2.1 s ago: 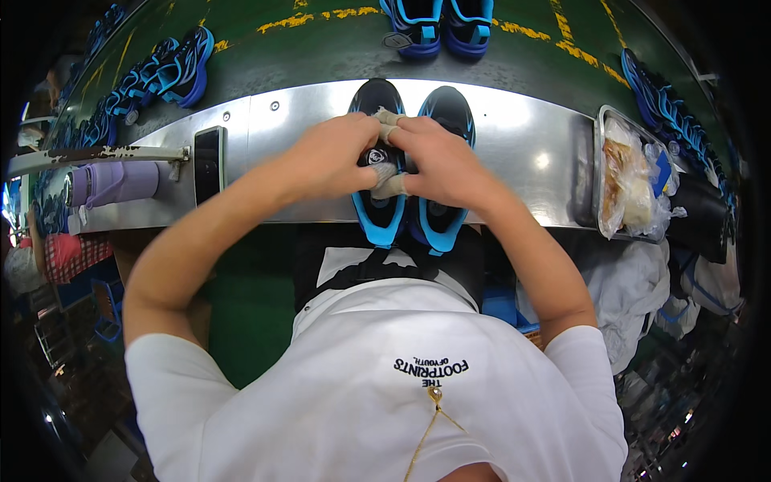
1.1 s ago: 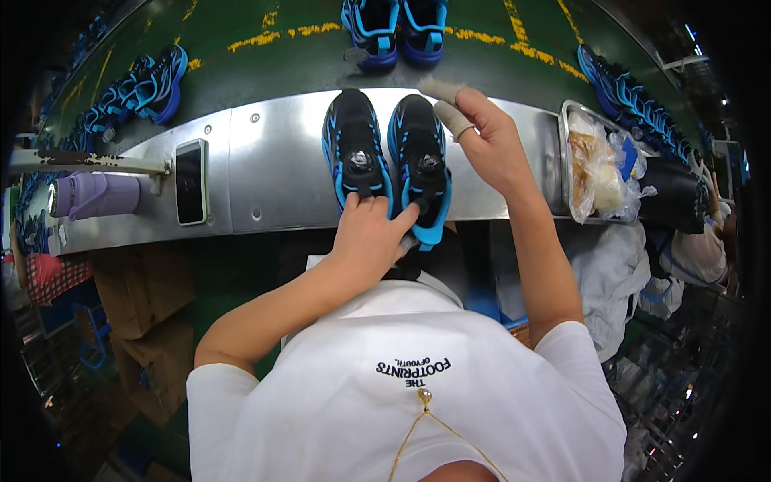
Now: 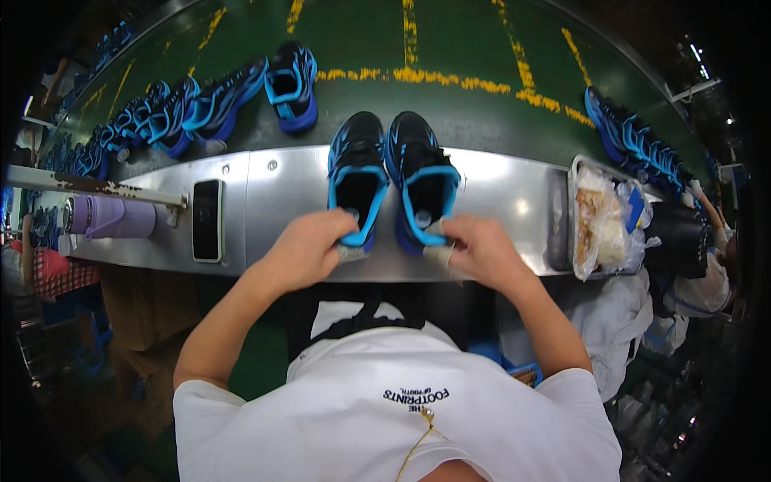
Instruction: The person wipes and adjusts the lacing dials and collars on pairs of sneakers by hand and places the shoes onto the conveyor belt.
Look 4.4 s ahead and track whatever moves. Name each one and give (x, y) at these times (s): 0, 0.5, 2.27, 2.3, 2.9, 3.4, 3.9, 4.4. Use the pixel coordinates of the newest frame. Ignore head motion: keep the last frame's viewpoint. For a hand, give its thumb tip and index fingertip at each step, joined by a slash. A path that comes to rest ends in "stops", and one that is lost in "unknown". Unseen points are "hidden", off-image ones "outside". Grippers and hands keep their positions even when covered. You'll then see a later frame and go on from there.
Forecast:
black and blue sneaker: (358, 178) (357, 214) (361, 218) (366, 201) (370, 209) (376, 216) (382, 214) (392, 222)
black and blue sneaker: (422, 178) (418, 207) (422, 217) (427, 201) (426, 212) (434, 214) (439, 213) (456, 220)
left hand: (347, 247)/(352, 232) (350, 203)/(362, 174) (378, 214)/(381, 205) (382, 215)/(387, 205) (397, 205)/(401, 187) (395, 214)/(399, 186) (398, 215)/(411, 184) (420, 220)/(427, 198)
right hand: (433, 253)/(443, 239) (437, 185)/(418, 158) (416, 214)/(406, 193) (419, 211)/(405, 192) (433, 216)/(421, 192) (444, 208)/(434, 186) (453, 211)/(440, 180) (457, 216)/(453, 190)

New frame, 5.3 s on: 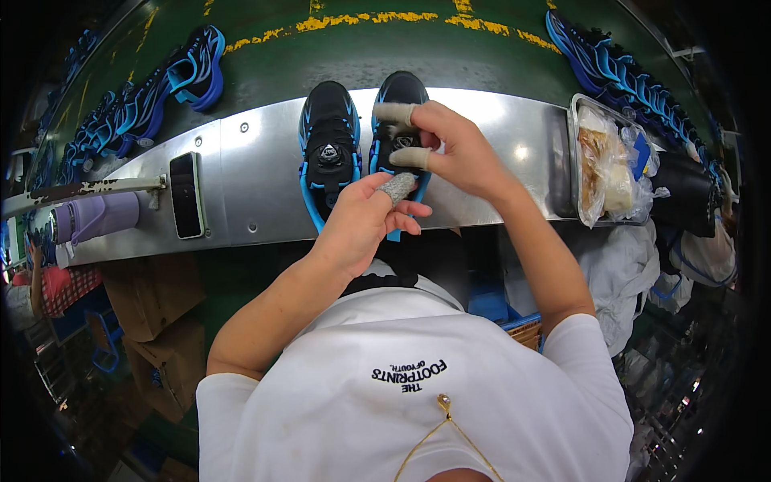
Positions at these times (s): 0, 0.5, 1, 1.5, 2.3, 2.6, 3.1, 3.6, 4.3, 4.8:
left hand: (405, 185)/(420, 182) (398, 183)/(411, 171) (398, 182)/(411, 172) (396, 182)/(410, 173) (345, 169)/(347, 135) (340, 174)/(346, 139) (332, 165)/(335, 141) (324, 198)/(343, 192) (325, 200)/(344, 190) (378, 242)/(395, 190)
right hand: (404, 155)/(386, 124) (402, 163)/(381, 127) (406, 156)/(384, 121) (405, 159)/(382, 125) (369, 93)/(364, 77) (373, 96)/(364, 83) (366, 105)/(352, 93) (341, 165)/(309, 149) (329, 178)/(311, 156) (415, 137)/(403, 116)

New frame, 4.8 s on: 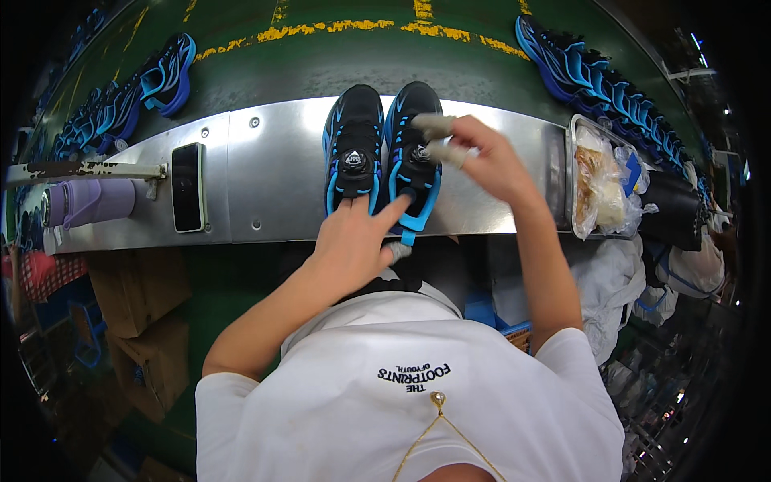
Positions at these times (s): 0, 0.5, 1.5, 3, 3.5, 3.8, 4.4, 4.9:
black and blue sneaker: (354, 157) (280, 36) (266, 31) stops
black and blue sneaker: (414, 159) (332, 30) (318, 28) stops
black and blue sneaker: (545, 58) (545, 58) (545, 58) (545, 58) (545, 58) (545, 58) (480, 109) (437, 164)
black and blue sneaker: (572, 69) (572, 69) (572, 69) (572, 69) (572, 69) (572, 69) (519, 120) (500, 182)
left hand: (386, 248)/(407, 198) (337, 57)/(334, 35) unknown
right hand: (433, 147)/(421, 126) (459, 139)/(447, 113) unknown

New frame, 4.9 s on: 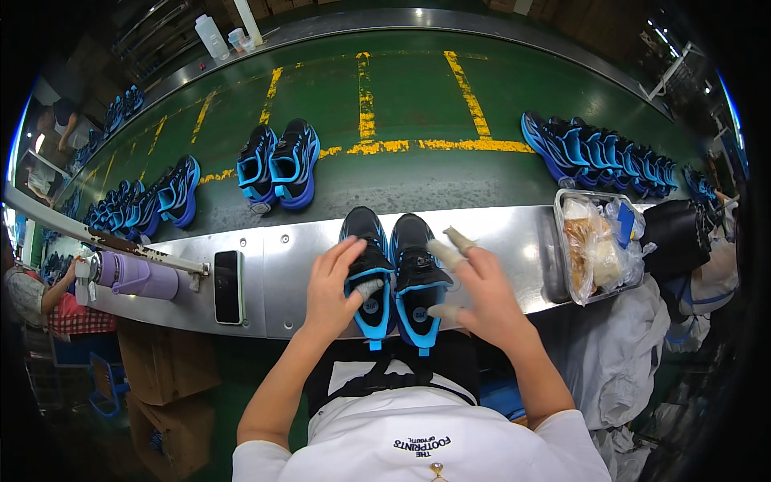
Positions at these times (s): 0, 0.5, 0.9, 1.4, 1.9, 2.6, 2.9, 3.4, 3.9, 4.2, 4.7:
black and blue sneaker: (366, 274) (375, 282) (384, 281) (390, 282) (394, 279) (399, 276) (402, 275) (410, 273) stops
black and blue sneaker: (418, 281) (426, 285) (434, 283) (445, 288) (446, 289) (459, 294) (463, 294) (465, 294) (471, 293) (475, 296) (480, 291)
left hand: (368, 281)/(363, 244) (366, 293)/(388, 270) (382, 303)/(402, 287) (385, 312)/(409, 284) (406, 318)/(419, 275) (416, 300)/(426, 286) (427, 282)/(423, 262) (426, 280)/(428, 261) (426, 283)/(429, 259) (420, 285)/(427, 258) (434, 277)/(440, 255)
right hand: (439, 289)/(439, 247) (437, 289)/(425, 262) (438, 285)/(428, 253) (458, 316)/(437, 294) (445, 317)/(436, 298) (449, 324)/(448, 289) (466, 308)/(457, 285) (470, 310)/(460, 298) (467, 305)/(455, 286) (471, 308)/(454, 280) (478, 305)/(466, 280)

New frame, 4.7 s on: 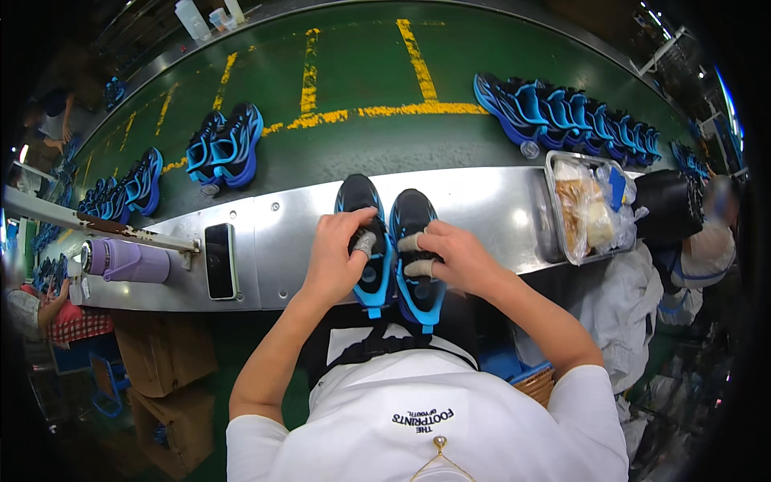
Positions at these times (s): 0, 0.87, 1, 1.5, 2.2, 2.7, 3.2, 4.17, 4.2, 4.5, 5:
black and blue sneaker: (364, 242) (355, 244) (355, 244) (355, 244) (355, 244) (355, 244) (355, 244) (355, 244) (355, 244) (355, 244) (386, 249)
black and blue sneaker: (417, 257) (436, 249) (439, 249) (445, 248) (450, 246) (457, 245) (464, 243) (470, 245) (470, 243) (469, 242) (475, 241)
left hand: (368, 243)/(372, 220) (436, 285)/(445, 278) (437, 287)/(446, 279) (444, 281)/(451, 276) (448, 283)/(455, 272) (454, 277)/(461, 272) (457, 283)/(464, 281) (457, 259)/(466, 239) (457, 259)/(468, 239) (454, 255)/(473, 240) (427, 239)/(434, 215)
right hand: (417, 271)/(403, 245) (436, 268)/(423, 238) (438, 263)/(424, 229) (445, 274)/(429, 238) (448, 266)/(434, 238) (455, 260)/(447, 234) (499, 226)/(501, 203) (478, 255)/(474, 217) (480, 250)/(476, 216) (463, 254)/(459, 220) (481, 199)/(470, 188)

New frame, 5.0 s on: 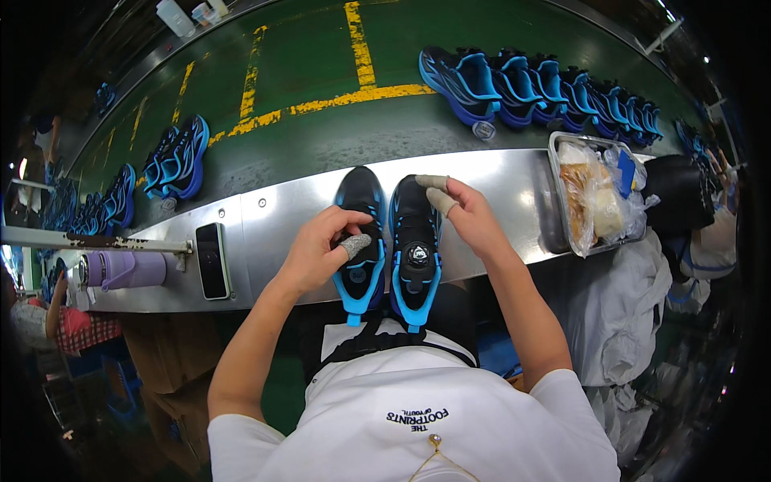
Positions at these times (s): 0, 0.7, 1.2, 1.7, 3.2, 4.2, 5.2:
black and blue sneaker: (359, 243) (367, 255) (368, 253) (375, 250) (396, 246) (417, 222) (274, 125)
black and blue sneaker: (416, 251) (432, 247) (432, 247) (432, 247) (432, 247) (469, 232) (314, 115)
black and blue sneaker: (458, 87) (458, 87) (458, 87) (458, 87) (458, 87) (458, 87) (419, 187)
black and blue sneaker: (514, 89) (514, 89) (514, 89) (514, 89) (514, 89) (514, 89) (479, 170)
left hand: (359, 249)/(366, 221) (383, 269)/(392, 259) (378, 253)/(384, 224) (387, 253)/(393, 225) (416, 246)/(402, 223) (443, 291)/(449, 270) (426, 219)/(395, 197)
right hand: (429, 196)/(418, 183) (339, 193)/(332, 180) (341, 189)/(335, 176) (350, 186)/(344, 174) (368, 181)/(362, 172) (438, 217)/(427, 207) (457, 236)/(461, 216)

